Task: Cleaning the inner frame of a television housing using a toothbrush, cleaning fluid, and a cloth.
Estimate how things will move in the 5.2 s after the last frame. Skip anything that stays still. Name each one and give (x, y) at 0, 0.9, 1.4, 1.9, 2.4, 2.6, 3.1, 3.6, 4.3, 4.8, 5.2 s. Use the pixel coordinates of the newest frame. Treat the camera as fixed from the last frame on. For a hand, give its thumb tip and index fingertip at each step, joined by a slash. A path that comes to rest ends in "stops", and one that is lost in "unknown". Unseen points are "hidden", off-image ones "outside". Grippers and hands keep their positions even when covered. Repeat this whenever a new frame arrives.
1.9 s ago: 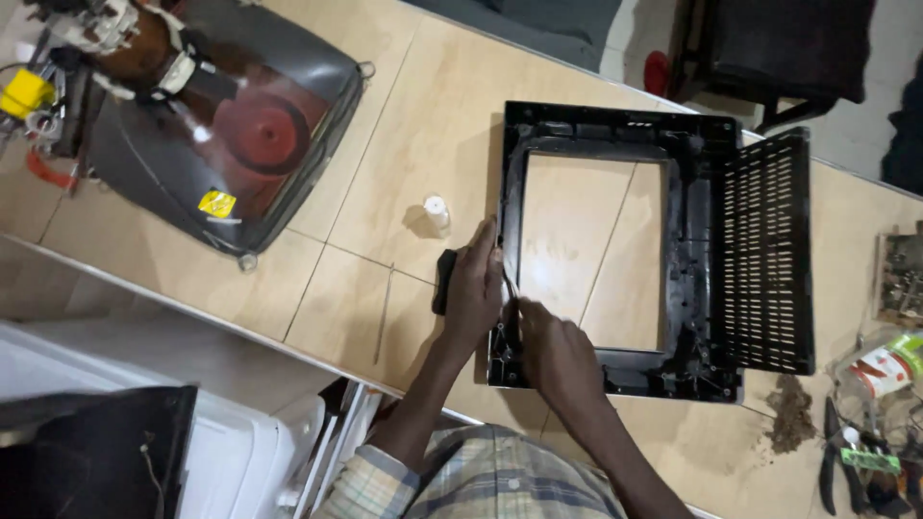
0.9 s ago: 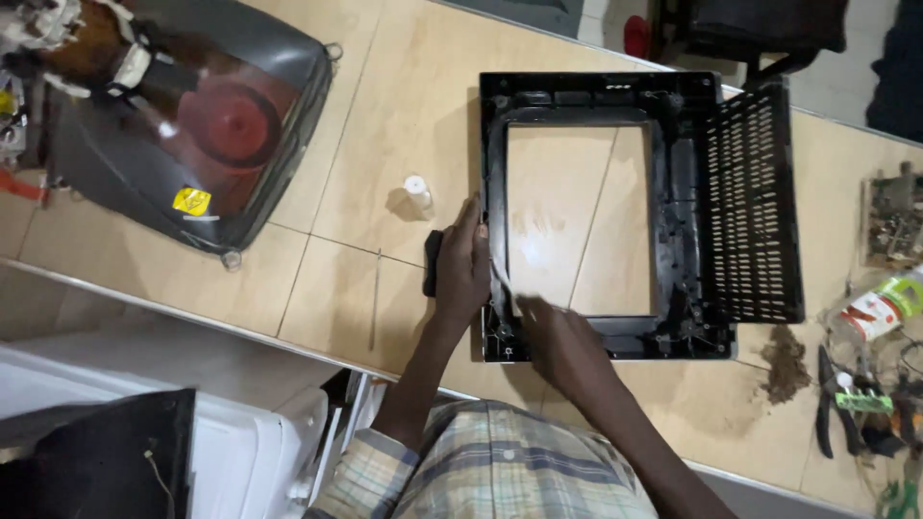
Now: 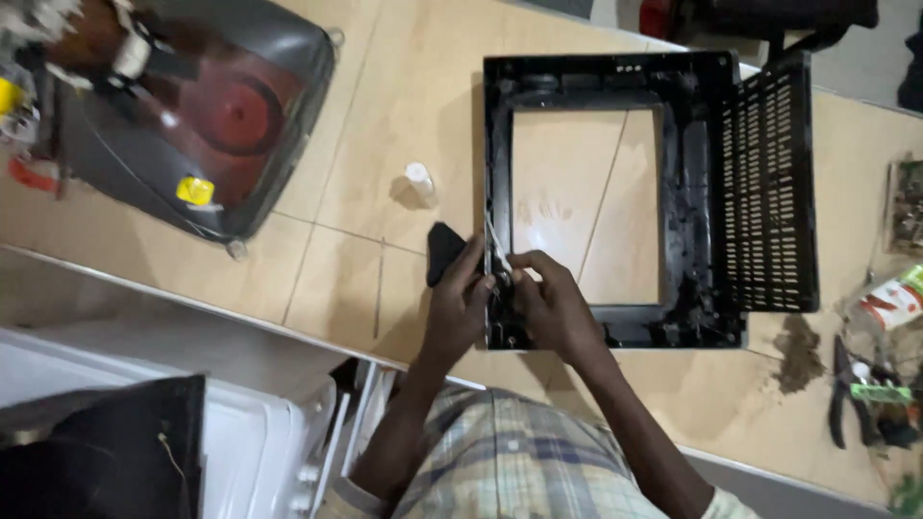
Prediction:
white and green toothbrush: (502, 257) (501, 246) (541, 244) (497, 235) (506, 251) (507, 249) (505, 235) (592, 267) (510, 306) (519, 328) (508, 314)
left hand: (490, 275)/(481, 234) (485, 275)/(480, 230) (494, 276)/(483, 235) (486, 275)/(483, 231) (493, 278)/(483, 227) (497, 277)/(486, 224) (501, 281)/(489, 230) (496, 278)/(483, 232) (503, 321)/(493, 272) (493, 317)/(481, 268) (492, 316)/(475, 261)
right hand: (520, 273)/(505, 267) (512, 253)/(501, 250) (554, 256)/(536, 246) (493, 291)/(497, 253) (522, 251)/(509, 241) (521, 261)/(503, 254) (518, 249)/(506, 242) (615, 286)/(593, 275) (521, 313)/(509, 311) (541, 346)/(531, 344) (526, 339)/(518, 334)

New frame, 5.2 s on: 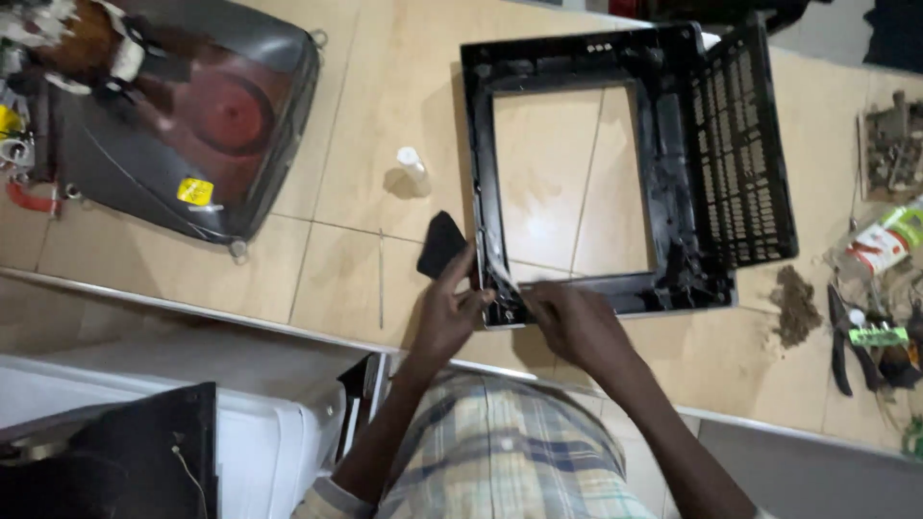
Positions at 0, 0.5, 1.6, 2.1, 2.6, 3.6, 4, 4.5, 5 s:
white and green toothbrush: (512, 285) (513, 287) (645, 312) (630, 294) (621, 292) (614, 295) (591, 276) (594, 274) (611, 281)
small clear bottle with white cap: (412, 167) (412, 167) (457, 220) (470, 232) (477, 232) (452, 230) (390, 209) (387, 191) (387, 191)
black cloth: (440, 245) (440, 245) (440, 245) (440, 245) (440, 245) (440, 245) (440, 245) (440, 245) (536, 254)
left hand: (497, 289)/(475, 238) (493, 291)/(475, 240) (429, 230)/(476, 201) (469, 256)/(488, 218) (464, 248)/(493, 215) (442, 249)/(464, 206) (406, 223)/(387, 175) (435, 271)/(415, 236) (527, 249)/(529, 246)
right hand: (532, 308)/(523, 305) (535, 306)/(525, 297) (654, 348)/(647, 330) (642, 329)/(635, 305) (635, 329)/(627, 309) (626, 330)/(620, 309) (609, 299)/(601, 279) (613, 309)/(605, 291) (630, 317)/(621, 300)

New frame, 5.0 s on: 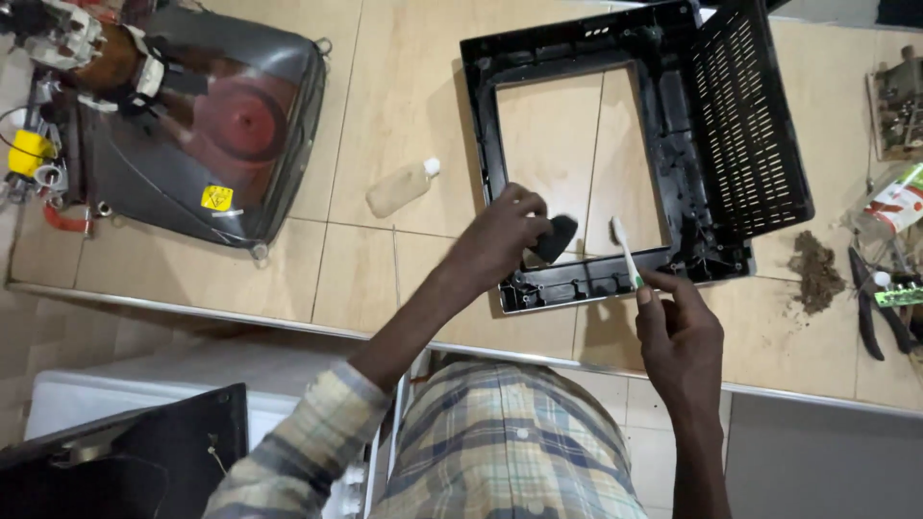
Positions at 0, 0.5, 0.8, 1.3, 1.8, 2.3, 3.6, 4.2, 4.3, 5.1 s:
white and green toothbrush: (629, 257) (638, 262) (543, 207) (519, 205) (534, 205) (533, 133) (540, 194) (497, 198) (499, 207) (500, 208)
small clear bottle with white cap: (401, 189) (401, 187) (401, 185) (355, 191) stops
black cloth: (552, 238) (544, 242) (532, 237) (528, 233) (534, 234) (523, 172) (539, 235) stops
left hand: (543, 234)/(545, 231) (449, 207)/(443, 159) (403, 211)/(393, 166) (381, 203)/(345, 167) (355, 223)/(318, 188) (492, 227)/(478, 201) (472, 222)/(479, 203) stops
right hand: (650, 290)/(641, 275) (649, 298)/(643, 284) (536, 257)/(537, 237) (527, 246)/(527, 237) (540, 250)/(539, 239) (528, 167)/(531, 172) (566, 186)/(559, 185) (496, 193)/(484, 193) (497, 196)/(484, 195) (503, 198)/(496, 193)

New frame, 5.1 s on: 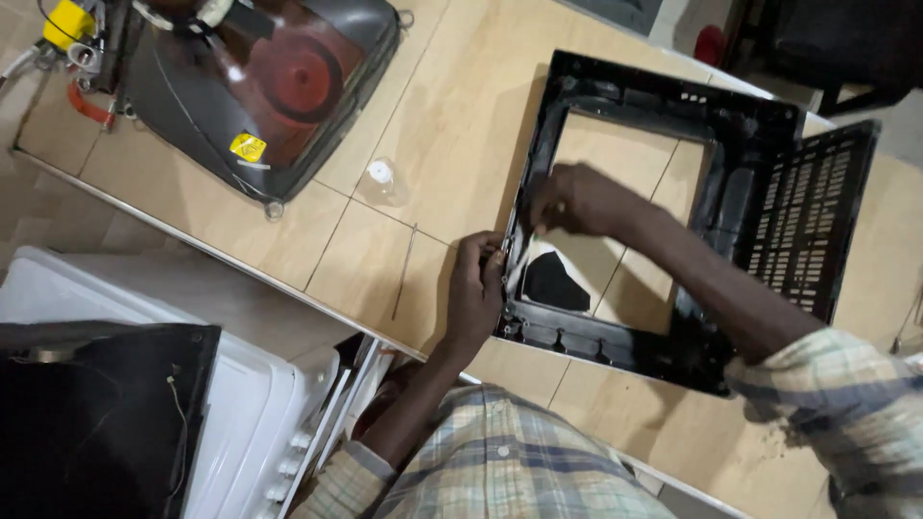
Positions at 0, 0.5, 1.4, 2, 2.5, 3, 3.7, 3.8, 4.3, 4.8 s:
white and green toothbrush: (524, 245) (521, 275) (540, 327) (585, 324) (570, 323) (616, 334) (604, 323) (637, 327) (590, 326) (553, 316)
right hand: (530, 236)/(525, 229) (512, 253)/(531, 254) (566, 352)/(551, 335) (617, 347)/(592, 323) (611, 339)/(589, 325) (665, 338)/(653, 335) (644, 317)/(617, 311) (680, 313)/(656, 310) (634, 356)/(618, 325) (589, 334)/(573, 317)

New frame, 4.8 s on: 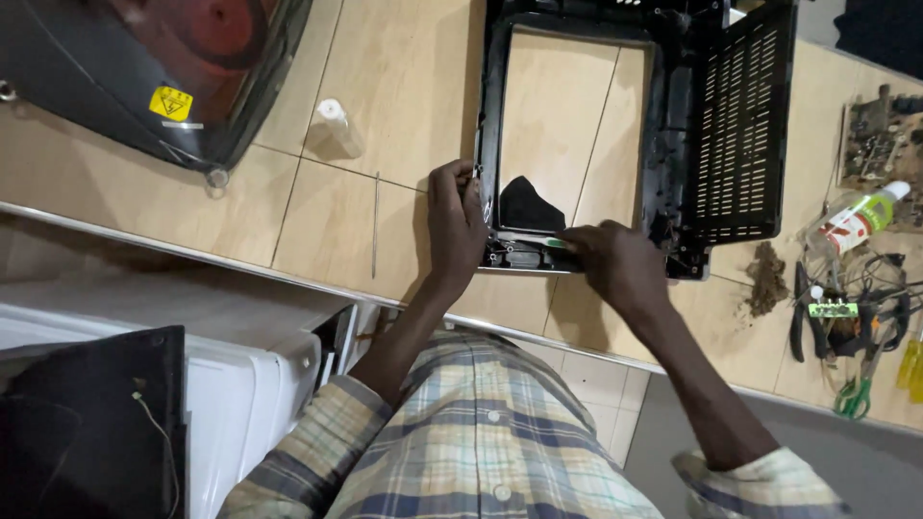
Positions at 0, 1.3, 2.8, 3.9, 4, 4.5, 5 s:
white and green toothbrush: (538, 241) (496, 229) (468, 223) (482, 282) (478, 265) (482, 265) (490, 258)
left hand: (473, 185)/(472, 166) (457, 185)/(470, 163) (476, 126)/(473, 91) (477, 128)/(473, 93) (476, 134)/(472, 98) (479, 133)/(475, 92) (483, 127)/(482, 91)
right hand: (575, 250)/(557, 238) (509, 258)/(493, 241) (452, 303)/(470, 234) (498, 350)/(488, 293) (489, 346)/(484, 277) (486, 292)/(490, 294) (497, 291)/(500, 299)

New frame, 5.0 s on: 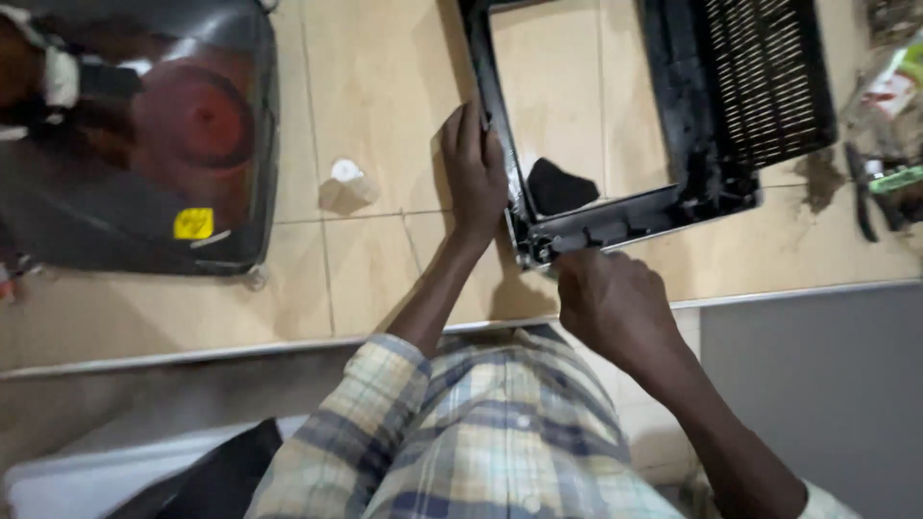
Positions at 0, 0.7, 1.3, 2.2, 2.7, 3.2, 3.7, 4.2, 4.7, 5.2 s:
white and green toothbrush: (548, 262) (532, 277) (547, 265) (532, 216) (534, 195) (525, 201) (531, 225) (535, 232) (534, 228) (519, 218)
right hand: (568, 294)/(572, 299) (554, 303)/(539, 293) (562, 292)/(554, 291) (548, 251)/(543, 235) (514, 197)/(523, 203) (502, 203)/(514, 206) (508, 222)/(522, 224) (515, 227)/(520, 231) (513, 226)/(528, 237) (503, 218)/(515, 230)

